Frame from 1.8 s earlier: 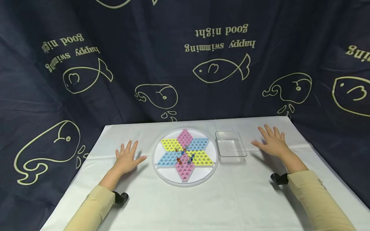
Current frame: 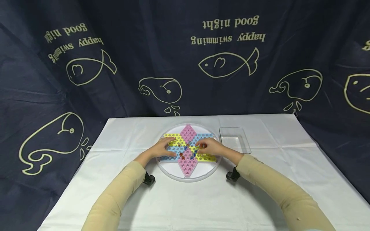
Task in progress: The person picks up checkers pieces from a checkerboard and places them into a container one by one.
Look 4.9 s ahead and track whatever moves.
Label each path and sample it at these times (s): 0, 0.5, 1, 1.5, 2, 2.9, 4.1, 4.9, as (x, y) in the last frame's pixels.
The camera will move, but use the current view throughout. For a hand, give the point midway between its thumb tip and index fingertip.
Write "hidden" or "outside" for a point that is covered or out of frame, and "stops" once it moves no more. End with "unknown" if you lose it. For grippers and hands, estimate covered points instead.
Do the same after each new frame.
dark blue glass marble: (195, 151) (195, 151) (195, 151) (195, 151) (196, 151) (198, 149) (221, 130) (236, 129)
left hand: (180, 146) (177, 148) (169, 150) (163, 148) unknown
right hand: (199, 150) (199, 152) (199, 152) (199, 153) (199, 153) (201, 151) (225, 132) (240, 132)

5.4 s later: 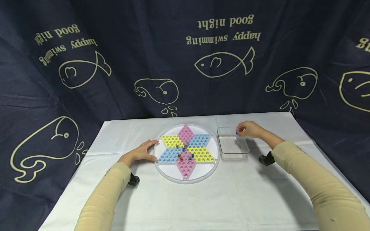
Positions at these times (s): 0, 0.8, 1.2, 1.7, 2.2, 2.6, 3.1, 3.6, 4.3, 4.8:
dark blue glass marble: (237, 132) (235, 153) stops
dark blue glass marble: (193, 155) (193, 155) (193, 155) (193, 155) (193, 155) (192, 155) (193, 152) (197, 141) (213, 135) (223, 132)
right hand: (241, 134) (229, 132) (211, 137) (198, 148) (195, 156) (195, 157) (196, 154) (199, 144) (216, 137) (226, 134)

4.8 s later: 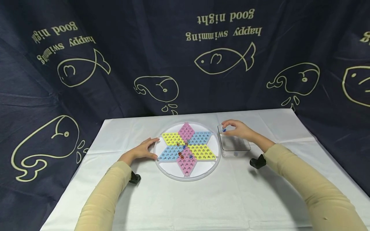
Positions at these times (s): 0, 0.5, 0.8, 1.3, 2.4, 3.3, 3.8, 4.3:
dark blue glass marble: (224, 130) (233, 131) (236, 132) (235, 140) stops
right hand: (227, 131) (236, 132) (239, 132) (237, 131) (203, 145) (195, 156) (194, 158) (194, 159)

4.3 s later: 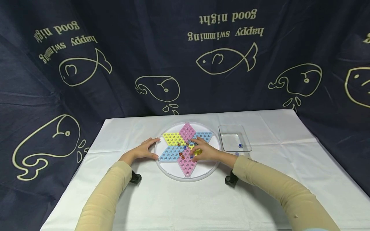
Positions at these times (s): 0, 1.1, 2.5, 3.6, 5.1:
light blue glass marble: (191, 157) (197, 146) (229, 135) (232, 143) (232, 143)
right hand: (195, 159) (201, 149) (232, 137) (238, 136) (202, 136)

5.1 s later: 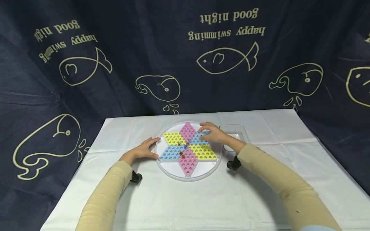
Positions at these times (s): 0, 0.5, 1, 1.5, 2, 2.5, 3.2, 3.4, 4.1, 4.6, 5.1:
teal glass marble: (190, 141) (190, 141) (189, 141) (190, 141) (190, 140) (191, 137) (198, 128) (202, 125) (215, 121) (227, 121) (235, 125)
right hand: (203, 136) (196, 138) (193, 140) (193, 142) (194, 142) (195, 138) (202, 130) (206, 127) (220, 123) (231, 122) (239, 126)

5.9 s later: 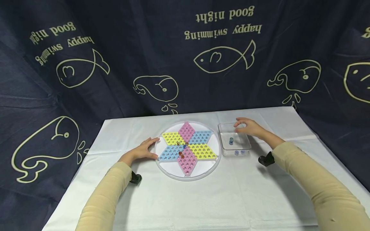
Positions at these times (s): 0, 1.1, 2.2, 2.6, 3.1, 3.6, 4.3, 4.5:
amber glass marble: (187, 144) (187, 144) (187, 144) (187, 144) (186, 143) (187, 142) (189, 137) (191, 135)
right hand: (238, 129) (203, 136) (190, 141) (189, 145) (189, 145) (190, 144) (193, 138) (195, 136)

